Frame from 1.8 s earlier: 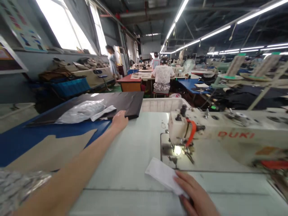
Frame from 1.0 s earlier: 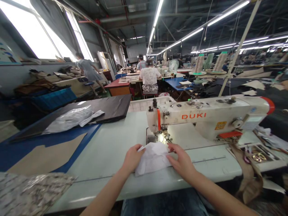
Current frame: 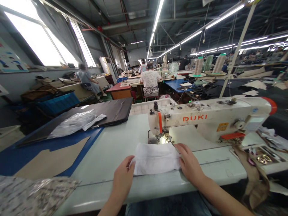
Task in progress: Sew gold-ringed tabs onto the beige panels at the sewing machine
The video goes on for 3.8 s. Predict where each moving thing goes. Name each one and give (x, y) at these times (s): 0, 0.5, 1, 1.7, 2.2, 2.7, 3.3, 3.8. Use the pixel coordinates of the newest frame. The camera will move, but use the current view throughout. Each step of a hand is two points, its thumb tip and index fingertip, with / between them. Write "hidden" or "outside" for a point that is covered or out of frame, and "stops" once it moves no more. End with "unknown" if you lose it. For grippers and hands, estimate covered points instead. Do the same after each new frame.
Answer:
white tissue packet of gold rings: (157, 159) (151, 160) (153, 161) (154, 161) (155, 162) (155, 160) (154, 162) (153, 164)
left hand: (133, 163)/(135, 160) (130, 164)/(131, 167) (129, 169)/(134, 163) (134, 169)/(138, 167) (131, 174)/(136, 169) (130, 164)/(134, 164) (129, 183)/(133, 185) (132, 177)/(138, 168)
right hand: (183, 159)/(173, 148) (167, 166)/(161, 158) (172, 167)/(165, 158) (176, 170)/(167, 159) (177, 171)/(167, 158) (176, 160)/(168, 157) (185, 175)/(175, 177) (177, 168)/(173, 172)

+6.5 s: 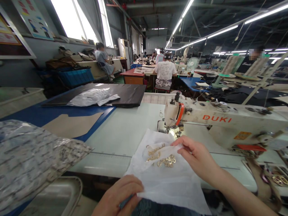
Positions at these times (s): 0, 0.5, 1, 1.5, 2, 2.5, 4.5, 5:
white tissue packet of gold rings: (162, 164) (163, 165) (162, 166) (163, 173) (163, 151) (163, 155) (160, 154) (158, 155)
small white tissue liner sheet: (163, 152) (162, 148) (162, 140) (167, 142) (147, 173) (146, 174) (142, 165) hidden
left hand: (140, 197)/(145, 199) (141, 194)/(146, 195) (140, 194)/(145, 195) (141, 193)/(145, 196) (143, 191)/(148, 179) (142, 181)/(147, 172) (150, 165)/(144, 169) unknown
right hand: (180, 149)/(174, 150) (175, 142)/(169, 139) (181, 127)/(178, 128) (185, 123)/(185, 125) (147, 142)/(149, 148) (138, 169)/(139, 166) (179, 165)/(174, 161) (184, 165)/(181, 152)

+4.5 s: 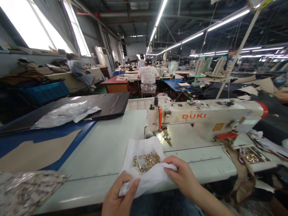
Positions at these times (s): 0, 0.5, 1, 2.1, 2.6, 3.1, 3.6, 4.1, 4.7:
white tissue packet of gold rings: (147, 164) (146, 165) (154, 167) (188, 133) (188, 132) (188, 133) (187, 135) (189, 133) (188, 133)
right hand: (167, 170)/(162, 167) (173, 169)/(168, 156) (180, 171)/(171, 157) (200, 136)/(196, 129) (206, 142)/(198, 136) (200, 137)/(196, 131) (199, 144)/(193, 137) (197, 138)/(194, 141) (200, 140)/(195, 141)

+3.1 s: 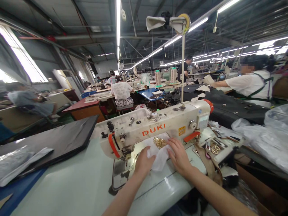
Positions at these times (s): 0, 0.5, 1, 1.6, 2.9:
left hand: (151, 156)/(149, 147) (153, 159)/(153, 149) (152, 158)/(151, 150) (151, 151)/(154, 150) (153, 138)/(151, 139)
right hand: (169, 149)/(164, 144) (173, 156)/(166, 149) (171, 149)/(168, 153) (173, 150)/(169, 152) (168, 152)/(168, 153)

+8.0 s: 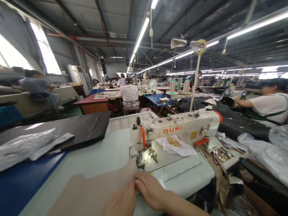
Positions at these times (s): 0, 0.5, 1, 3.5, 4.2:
beige fabric panel: (94, 193) (94, 208) (105, 211) (97, 201) (97, 201)
right hand: (137, 182)/(131, 179) (139, 189)/(134, 179) (134, 202)/(132, 187) (133, 201)/(131, 189) (136, 192)/(132, 202)

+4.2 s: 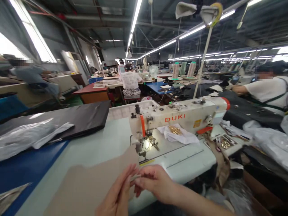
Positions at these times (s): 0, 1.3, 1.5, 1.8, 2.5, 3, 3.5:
small beige tab: (136, 176) (131, 164) (131, 166) (125, 175) (124, 185) (133, 177) (130, 180)
small gold ring: hidden hidden hidden hidden (150, 158) (138, 172) (132, 174)
left hand: (134, 179)/(136, 165) (134, 163)/(131, 167) (133, 165)/(131, 168) (127, 178)/(125, 175) (121, 191)/(124, 189) (132, 180)/(134, 181) (130, 182)/(130, 186)
right hand: (134, 183)/(131, 191) (174, 131)/(173, 132) (175, 130)/(173, 131) (174, 128)/(173, 129) (150, 158)/(152, 157) (137, 175)/(140, 173) (136, 176)/(136, 176)

